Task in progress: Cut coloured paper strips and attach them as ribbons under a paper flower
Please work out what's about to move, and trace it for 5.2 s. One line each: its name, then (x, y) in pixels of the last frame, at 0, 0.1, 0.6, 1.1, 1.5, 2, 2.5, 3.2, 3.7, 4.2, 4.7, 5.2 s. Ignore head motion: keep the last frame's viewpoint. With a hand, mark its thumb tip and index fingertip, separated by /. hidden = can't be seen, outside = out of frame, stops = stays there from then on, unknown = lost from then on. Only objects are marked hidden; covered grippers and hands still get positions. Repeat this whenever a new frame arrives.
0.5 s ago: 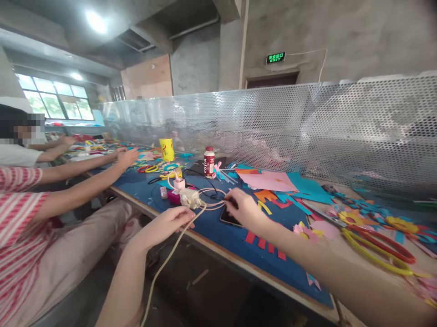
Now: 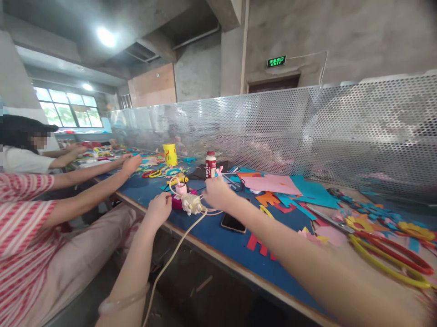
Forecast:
pink paper flower with yellow leaves: (311, 236) (311, 236) (311, 236) (311, 236) (311, 236) (311, 236) (317, 233) (310, 233) (309, 236) (309, 226) (297, 219) (299, 220)
pink and blue paper ribbon: (314, 265) (314, 265) (314, 265) (314, 265) (314, 265) (314, 265) (314, 265) (314, 265) (314, 265) (314, 265) (320, 267) (329, 266)
left hand: (169, 198)/(171, 197) (173, 196)/(176, 197) (174, 196)/(176, 196) (177, 183)/(170, 176) (303, 183)/(308, 181) (305, 211)/(306, 215) (314, 208)/(310, 211) (317, 229)/(310, 218) (317, 234)/(310, 220) (313, 223)/(304, 213) (299, 206)/(295, 202) (303, 207)/(302, 205)

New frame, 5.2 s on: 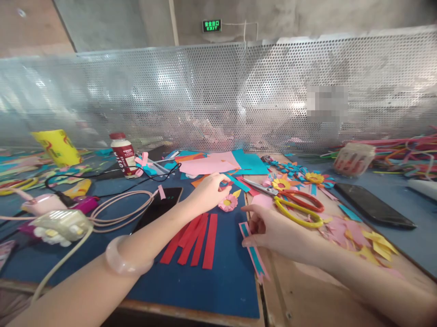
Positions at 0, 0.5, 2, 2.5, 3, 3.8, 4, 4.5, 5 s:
pink and blue paper ribbon: (253, 251) (253, 212) (229, 154) (236, 129) (275, 108) (288, 115) (291, 116) stops
scissors with red and yellow handles: (281, 197) (281, 197) (296, 178) (306, 153) (308, 175) (302, 186) (306, 187) (302, 187) (299, 186)
left hand: (231, 187)/(232, 184) (244, 180)/(244, 193) (230, 168)/(230, 167) (240, 144)/(237, 145) (276, 126)/(271, 128) (290, 136)/(282, 137) stops
right hand: (243, 243)/(241, 215) (248, 205)/(247, 190) (309, 195)/(305, 190) (300, 169)/(294, 179) (279, 192)/(281, 188) (281, 200)/(282, 197) (284, 201)/(286, 199) (281, 198)/(281, 199) (278, 197)/(280, 199)

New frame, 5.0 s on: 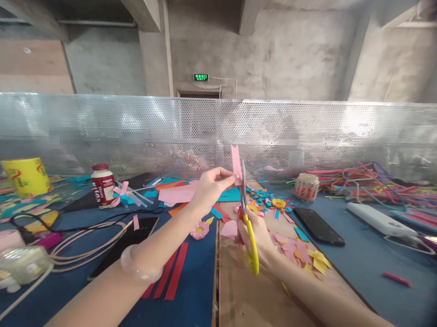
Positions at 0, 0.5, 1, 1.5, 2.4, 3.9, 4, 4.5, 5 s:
pink and blue paper ribbon: (236, 165) (236, 165) (236, 165) (237, 165) (231, 163) (211, 220) (212, 221) (216, 232) (198, 263)
scissors with red and yellow handles: (246, 214) (245, 214) (245, 214) (245, 214) (261, 206) (274, 195) (280, 193) (293, 215) (296, 218)
left hand: (239, 177)/(235, 178) (239, 177)/(236, 179) (239, 177)/(236, 178) (239, 178)/(237, 179) (232, 175)/(229, 176) (213, 205)/(209, 203) (214, 205)/(209, 204) (217, 214)/(213, 214) (194, 242)/(197, 234)
right hand: (239, 223)/(240, 225) (237, 221)/(241, 227) (238, 222)/(241, 228) (237, 222)/(240, 228) (243, 208)/(243, 211) (274, 199)/(280, 197) (279, 198)/(286, 200) (295, 219)/(304, 221) (262, 219)/(260, 222)

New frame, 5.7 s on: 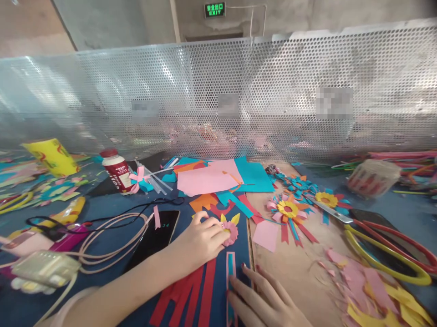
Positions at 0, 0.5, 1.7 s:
pink paper flower with yellow leaves: (228, 233) (227, 239) (230, 242)
left hand: (226, 240)/(228, 242) (223, 249)/(229, 253) (224, 254)/(233, 260)

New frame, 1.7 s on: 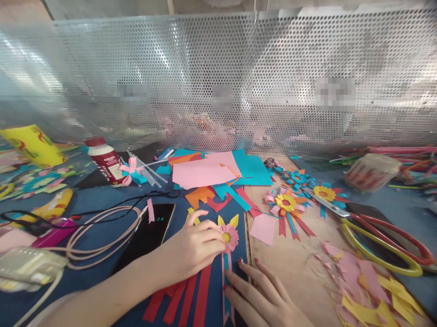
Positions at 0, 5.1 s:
pink and blue paper ribbon: (227, 283) (229, 295)
orange paper piece: (199, 196) (216, 174)
left hand: (220, 250)/(230, 255) (221, 166)/(221, 166)
right hand: (240, 308)/(224, 291) outside

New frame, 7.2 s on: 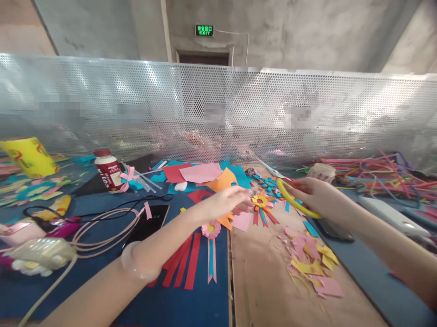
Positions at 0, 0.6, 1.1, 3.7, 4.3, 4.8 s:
scissors with red and yellow handles: (283, 183) (248, 146) (244, 136) (287, 192) (289, 192) (291, 192)
orange paper piece: (224, 186) (226, 217) (224, 217) (203, 180) (206, 176) (207, 182)
left hand: (249, 194)/(251, 196) (248, 177)/(256, 167) (247, 173)/(252, 162) (206, 212)/(209, 182) (208, 188)/(207, 177) (201, 177)/(200, 170)
right hand: (277, 189)/(278, 189) (247, 170)/(260, 157) (243, 167)/(257, 151) (272, 193)/(270, 193) unknown

